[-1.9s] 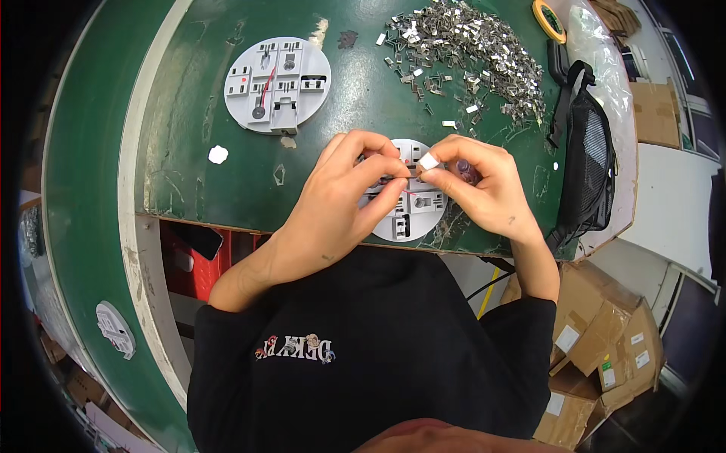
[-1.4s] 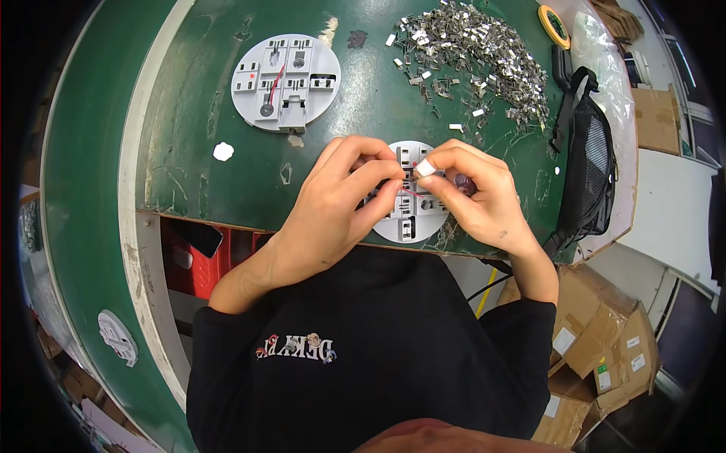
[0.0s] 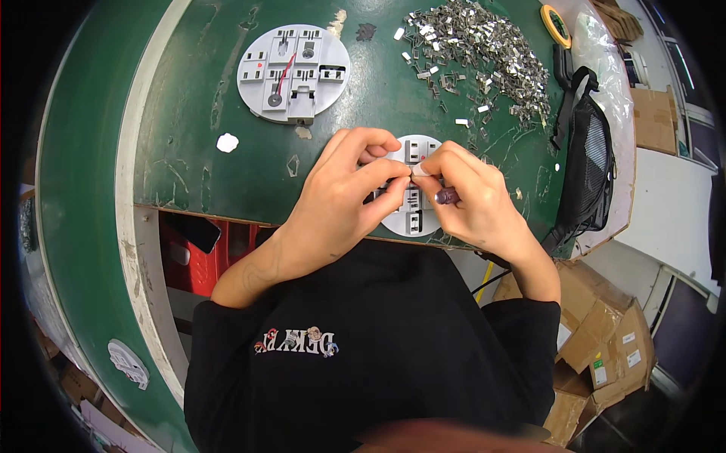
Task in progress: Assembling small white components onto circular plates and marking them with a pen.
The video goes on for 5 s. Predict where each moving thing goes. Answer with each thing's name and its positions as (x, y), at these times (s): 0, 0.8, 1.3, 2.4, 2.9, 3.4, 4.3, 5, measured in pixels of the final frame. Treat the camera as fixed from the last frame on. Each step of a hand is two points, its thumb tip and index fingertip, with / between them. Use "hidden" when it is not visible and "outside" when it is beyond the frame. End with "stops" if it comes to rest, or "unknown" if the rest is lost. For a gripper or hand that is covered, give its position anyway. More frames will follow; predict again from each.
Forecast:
purple-handled screwdriver: (447, 196) (534, 168) (523, 170) (503, 178) (497, 224) (483, 213) (461, 206) (437, 199)
small metal clip: hidden hidden hidden (440, 171) (430, 203) (430, 187) (414, 181) (407, 175)
left hand: (393, 185)/(405, 174) (409, 237)/(412, 147) unknown
right hand: (425, 182)/(428, 181) (497, 142)/(495, 189) (472, 149)/(483, 187) (444, 181)/(444, 173) (438, 215)/(446, 208) (442, 195)/(449, 193) (435, 187)/(432, 181) (434, 187)/(425, 185)

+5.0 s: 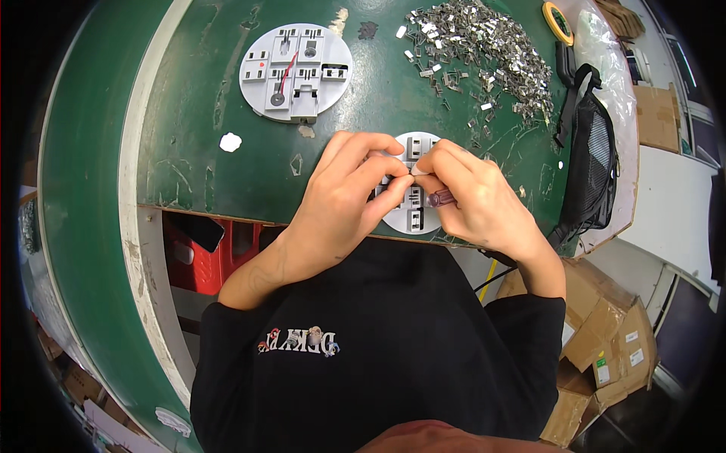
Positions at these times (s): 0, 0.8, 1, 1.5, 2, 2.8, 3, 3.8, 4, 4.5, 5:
round white plastic plate: (412, 183) (412, 182) (412, 182) (412, 185) (97, 128) (88, 168) stops
round white plastic plate: (296, 72) (296, 72) (296, 72) (296, 72) (296, 72) (408, 187) stops
purple-handled screwdriver: (441, 197) (529, 202) (513, 193) (536, 177) (512, 139) (502, 188) (494, 184) (483, 179) (485, 174) (474, 172) (452, 189)
small metal clip: hidden hidden hidden hidden hidden (448, 177) (439, 177) (432, 177) (431, 176) (420, 177) (406, 178)
left hand: (399, 183)/(401, 177) (410, 230)/(417, 135) (410, 230)/(418, 137) (402, 227)/(415, 133) (121, 119)/(80, 132) (381, 218)/(417, 168) (394, 201)/(405, 177) (402, 195)/(412, 185) (399, 194)/(409, 186) (398, 193)/(410, 185) (387, 192)/(398, 182)
right hand: (438, 185)/(429, 184) (507, 164)/(480, 215) (490, 160)/(469, 204) (523, 149)/(499, 193) (487, 132)/(489, 122) (457, 189)/(461, 179) (450, 185)/(452, 176) (445, 190)/(444, 180) (444, 182)/(443, 173) (431, 183)/(431, 175) (423, 185)/(427, 179)

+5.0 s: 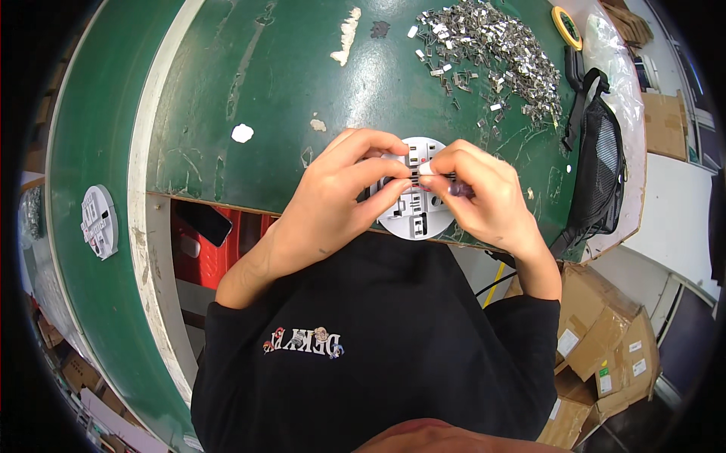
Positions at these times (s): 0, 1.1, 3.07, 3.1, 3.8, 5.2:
purple-handled screwdriver: (461, 188) (571, 178) (505, 200) (504, 203) (474, 223) (449, 210)
small metal clip: hidden hidden (447, 176) (446, 182) (432, 190) (410, 180)
left hand: (396, 189)/(407, 180) (413, 219)/(415, 152) (418, 186)/(424, 172) (415, 186)/(422, 173) (411, 193)/(418, 186) (395, 191)/(400, 181)
right hand: (432, 183)/(436, 178) (486, 164)/(506, 199) (452, 189)/(457, 182) (452, 192)/(456, 184) (443, 199)/(448, 193) (437, 194)/(432, 188)

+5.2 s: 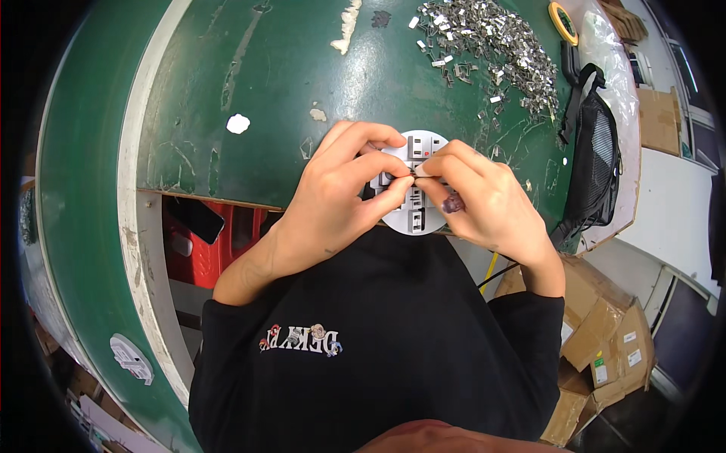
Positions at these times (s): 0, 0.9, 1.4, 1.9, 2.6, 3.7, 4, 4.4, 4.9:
round white plastic plate: (414, 182) (414, 183) (416, 184) (101, 60) (79, 126) stops
round white plastic plate: hidden hidden hidden hidden hidden (436, 50) (394, 52) (471, 188) (463, 180)
round white plastic plate: hidden hidden hidden hidden outside (352, 69) (332, 64) stops
purple-handled screwdriver: (453, 203) (475, 192) (491, 184) (522, 182) (551, 179) (508, 131) (487, 126) (505, 133) (527, 162)
left hand: (397, 183)/(404, 173) (404, 231)/(421, 137) (402, 232)/(417, 134) (139, 41)/(79, 73) unknown
right hand: (439, 186)/(436, 181) (531, 174)/(496, 229) (584, 185)/(548, 226) (554, 156)/(534, 197) (525, 154)/(524, 194) (495, 125)/(493, 110) (476, 126)/(477, 116) (488, 127)/(489, 115) (490, 164)/(484, 151)

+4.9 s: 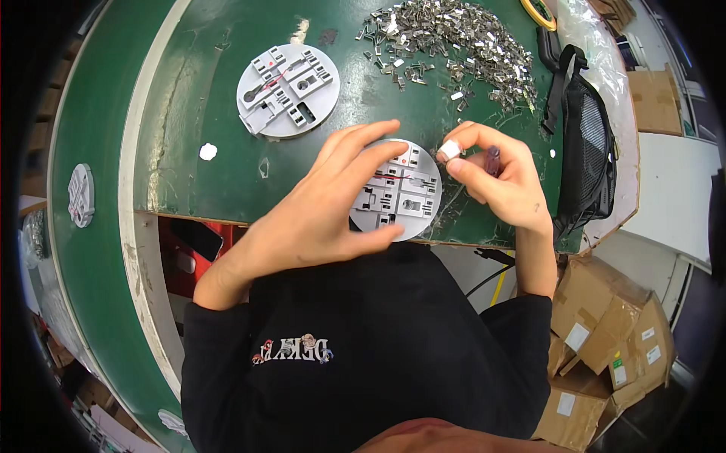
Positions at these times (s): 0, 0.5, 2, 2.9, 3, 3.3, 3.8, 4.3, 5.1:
round white plastic plate: (395, 190) (395, 190) (389, 187) (389, 192) (389, 192) (387, 197) stops
purple-handled screwdriver: (491, 161) (480, 169) (505, 276) (472, 203) (465, 212) (489, 175) (473, 174) (449, 198) (410, 221)
small metal clip: (441, 159) (430, 171) (423, 270) (403, 171) (403, 169) (430, 170) (414, 177) (398, 178) hidden
left hand: (387, 229)/(415, 156) (392, 192)/(403, 168) (405, 291)/(415, 239) (385, 187)/(388, 178) (384, 184)/(388, 175) (383, 185)/(393, 176) (381, 190)/(395, 182) (371, 192)/(381, 181) (370, 195)/(377, 182)
right hand: (450, 169)/(442, 156) (439, 180)/(432, 171) (430, 271)/(425, 269) (427, 211)/(424, 201) (425, 215)/(421, 205) (439, 176)/(435, 167) (429, 182)/(426, 176) (422, 191)/(425, 187) (411, 203)/(402, 198)

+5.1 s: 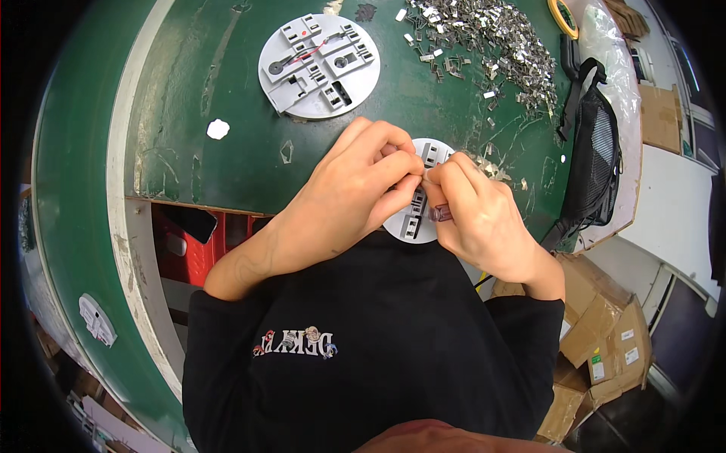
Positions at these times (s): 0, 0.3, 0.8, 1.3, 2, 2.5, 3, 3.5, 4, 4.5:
round white plastic plate: (420, 190) (420, 190) (421, 188) (421, 188) (421, 188) (419, 175) stops
purple-handled screwdriver: (441, 212) (453, 210) (478, 190) (544, 183) (512, 134) (515, 167) (502, 182) (495, 187) (485, 188) (477, 184)
small metal clip: hidden hidden hidden hidden hidden (464, 153) (443, 171) (437, 173) (426, 172) (420, 167)
left hand: (405, 183)/(416, 171) (405, 183)/(416, 171) (419, 218)/(434, 152) (416, 232)/(429, 140) (418, 220)/(422, 129) (417, 185)/(428, 165) (420, 181)/(429, 172) (421, 182)/(428, 173) (403, 177)/(410, 172) (403, 174)/(412, 168)
right hand: (442, 193)/(436, 189) (442, 191)/(438, 189) (501, 144)/(500, 187) (534, 122)/(492, 187) (498, 127)/(497, 122) (470, 168)/(465, 152) (451, 182)/(454, 170) (445, 185)/(449, 175) (435, 183)/(436, 174) (432, 175)/(436, 169)

